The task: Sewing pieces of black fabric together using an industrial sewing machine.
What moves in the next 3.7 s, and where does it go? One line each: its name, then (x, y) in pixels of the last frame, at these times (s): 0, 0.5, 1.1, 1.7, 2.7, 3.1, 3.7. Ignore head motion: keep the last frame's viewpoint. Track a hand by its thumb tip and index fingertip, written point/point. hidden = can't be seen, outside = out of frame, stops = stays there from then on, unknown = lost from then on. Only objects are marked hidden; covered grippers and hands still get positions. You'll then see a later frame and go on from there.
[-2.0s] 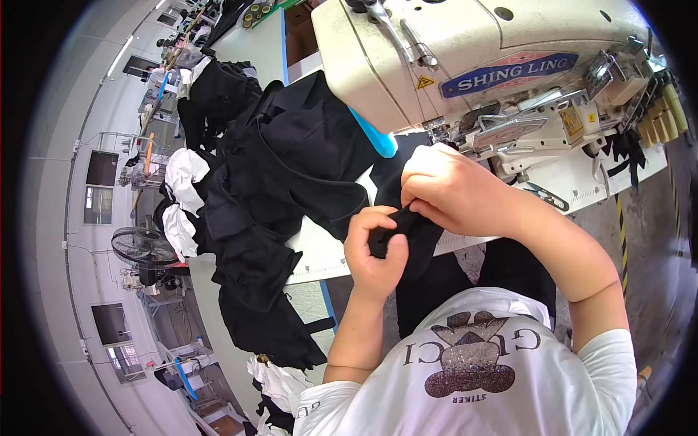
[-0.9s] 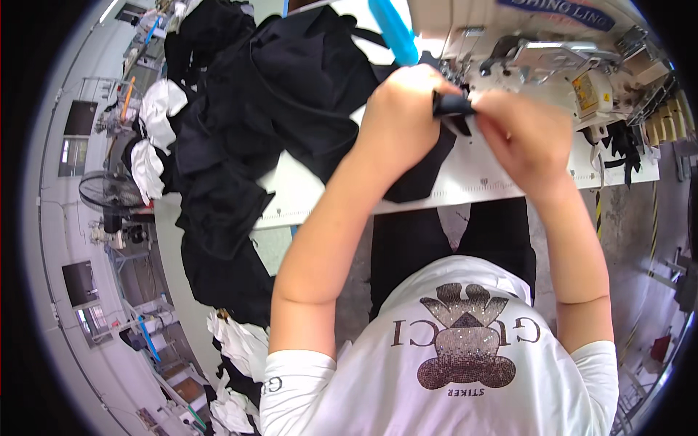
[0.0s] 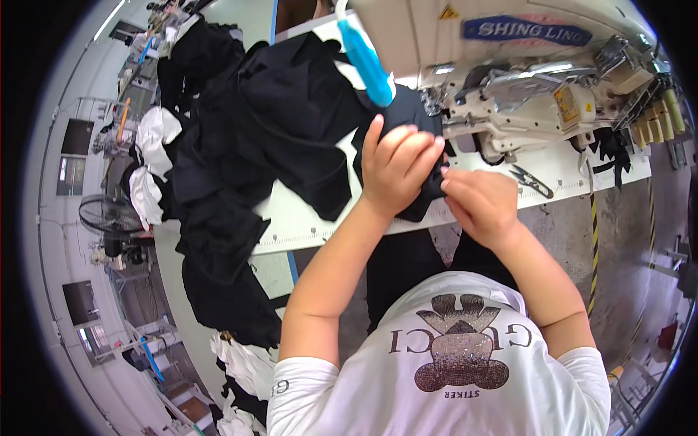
black fabric garment: (401, 116) (399, 124) (400, 120) (406, 117) (407, 117) (409, 112) (416, 172)
left hand: (432, 153)/(438, 144) (436, 160)/(440, 157) (437, 157)/(444, 153) (433, 149)/(441, 140) (426, 151)/(433, 148) (421, 145)/(427, 137) (419, 147)/(428, 137)
right hand: (448, 195)/(446, 185) (452, 201)/(451, 191) (453, 194)/(452, 188) (452, 183)/(451, 176) (449, 174)/(448, 165) (448, 161)/(445, 152) (448, 154)/(447, 146)

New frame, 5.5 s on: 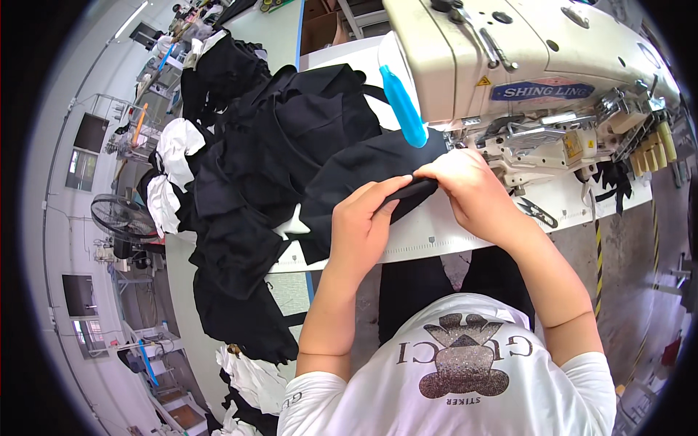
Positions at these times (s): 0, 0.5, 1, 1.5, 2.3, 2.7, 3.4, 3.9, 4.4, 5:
black fabric garment: (365, 169) (379, 159) (386, 174) (362, 179) (376, 173) (376, 173) (369, 173) (367, 171) stops
left hand: (391, 198)/(405, 177) (402, 214)/(398, 192) (428, 225)/(431, 204) (440, 162)/(454, 151) (449, 192)/(452, 184) (450, 195)/(454, 191) (440, 185)/(456, 169) (441, 185)/(456, 167) (440, 182)/(456, 169) (441, 181)/(452, 171)
right hand: (449, 187)/(425, 176) (428, 187)/(429, 183) (455, 213)/(452, 202) (473, 166)/(472, 159) (461, 213)/(460, 203) (462, 220)/(461, 209) (459, 219)/(458, 206) (462, 212)/(461, 198) (461, 206)/(459, 193) (460, 196)/(459, 186)

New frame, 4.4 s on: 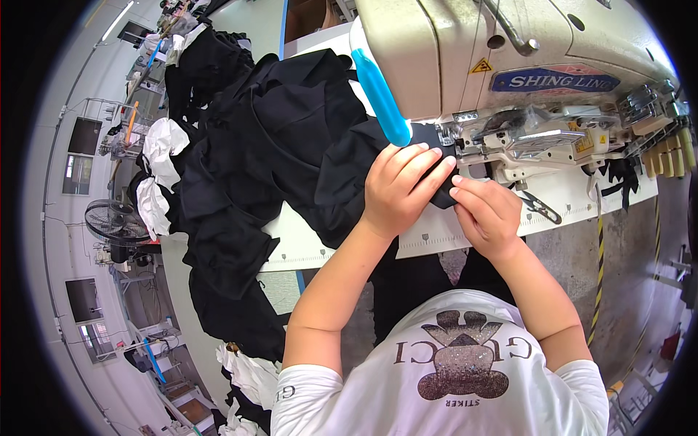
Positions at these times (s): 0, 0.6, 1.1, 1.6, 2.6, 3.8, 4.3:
black fabric garment: (349, 163) (348, 166) (345, 169) (347, 166) (348, 159) (379, 175) (389, 175)
left hand: (434, 176)/(452, 162) (435, 176)/(446, 165) (420, 172)/(440, 160) (418, 170)/(442, 154) (436, 172)/(444, 162) (369, 230)/(383, 205) (377, 209)/(378, 190)
right hand: (457, 202)/(455, 189) (456, 191)/(454, 181) (458, 181)/(452, 171) (459, 168)/(454, 161) (456, 180)/(454, 171) (443, 186)/(436, 174) (422, 192)/(417, 187)

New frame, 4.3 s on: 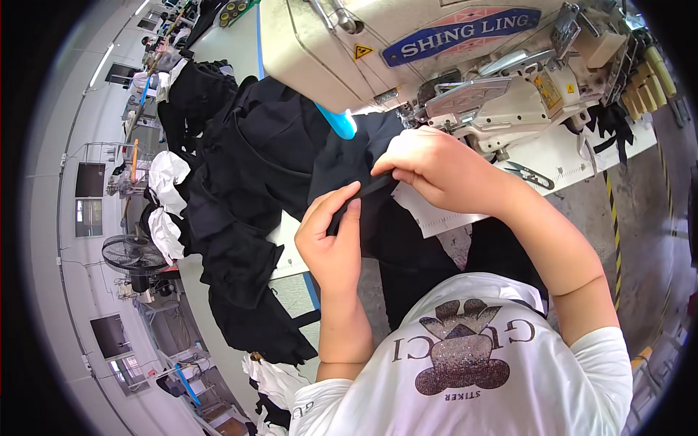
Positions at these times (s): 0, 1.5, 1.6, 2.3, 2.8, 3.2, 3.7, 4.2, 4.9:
black fabric garment: (360, 169) (341, 162) (335, 163) (396, 221) (368, 142) (352, 157) (346, 154) stops
left hand: (356, 202)/(353, 185) (407, 161)/(417, 137) (403, 154)/(414, 136) (406, 141)/(413, 133) (423, 163)/(421, 164) (411, 167)/(422, 146) (411, 165)/(423, 141) (412, 168)/(425, 148) (409, 169)/(423, 149)
right hand: (394, 179)/(388, 175) (441, 196)/(432, 185) (437, 177)/(426, 166) (433, 157)/(427, 149) (441, 207)/(434, 197) (443, 208)/(435, 196) (441, 204)/(435, 192) (443, 203)/(434, 189) (440, 194)/(433, 181)

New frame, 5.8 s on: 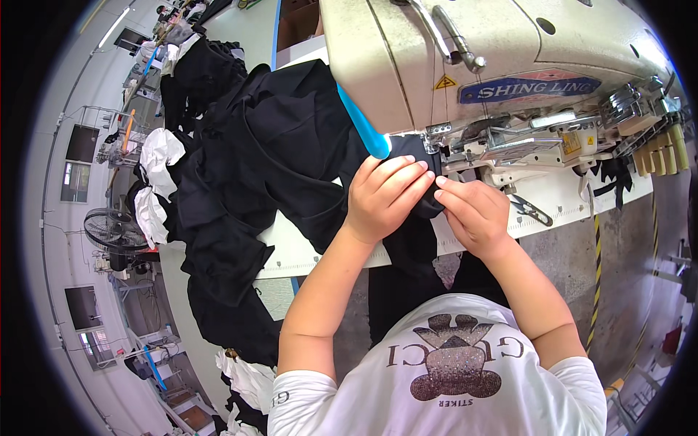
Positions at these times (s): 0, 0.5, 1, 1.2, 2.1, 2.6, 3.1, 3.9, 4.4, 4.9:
black fabric garment: (412, 223) (412, 219) (412, 220) (411, 218) (390, 200) (398, 210) (396, 211) (379, 161) (397, 229) (370, 156)
left hand: (413, 187)/(431, 173) (405, 179)/(422, 164) (413, 181)/(424, 173) (409, 177)/(423, 166) (371, 218)/(381, 192) (373, 197)/(380, 183) (371, 209)/(381, 209) (425, 198)/(438, 171) (417, 152)/(424, 142) (437, 190)/(441, 184)
right hand: (446, 204)/(441, 192) (448, 189)/(440, 179) (448, 188)/(441, 178) (447, 182)/(439, 174) (418, 199)/(406, 190) (417, 181)/(400, 178) (405, 195)/(408, 193) (448, 222)/(443, 212) (457, 161)/(453, 157) (452, 217)/(447, 210)

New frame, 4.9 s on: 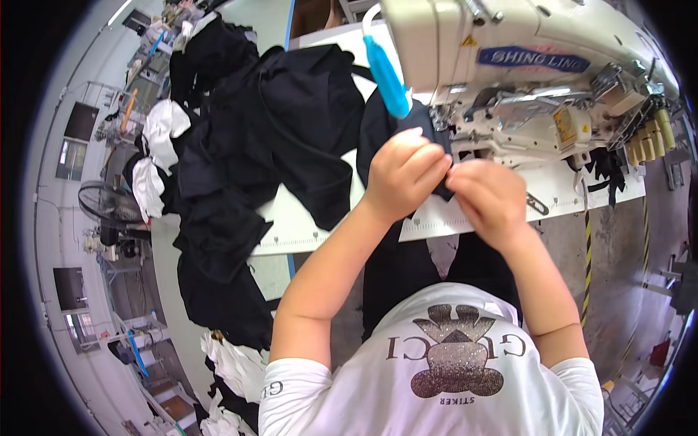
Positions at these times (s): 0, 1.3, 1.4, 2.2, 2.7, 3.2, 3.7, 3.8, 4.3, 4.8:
black fabric garment: (382, 129) (380, 135) (379, 135) (413, 128) (416, 127) (405, 160) (380, 162) (371, 169) (370, 159) (373, 159)
left hand: (442, 166)/(447, 160) (431, 168)/(447, 152) (430, 167)/(447, 152) (430, 162)/(439, 153) (418, 158)/(433, 147) (381, 187)/(395, 168) (355, 203)/(361, 178) (326, 213)/(325, 188) (368, 217)/(361, 189) (367, 198)/(368, 187)
right hand: (457, 191)/(453, 182) (450, 190)/(447, 179) (451, 190)/(448, 178) (449, 174)/(447, 164) (447, 166)/(443, 155) (444, 161)/(439, 151) (396, 205)/(394, 184) (393, 207)/(397, 193) (381, 216)/(378, 201) (388, 199)/(385, 188)

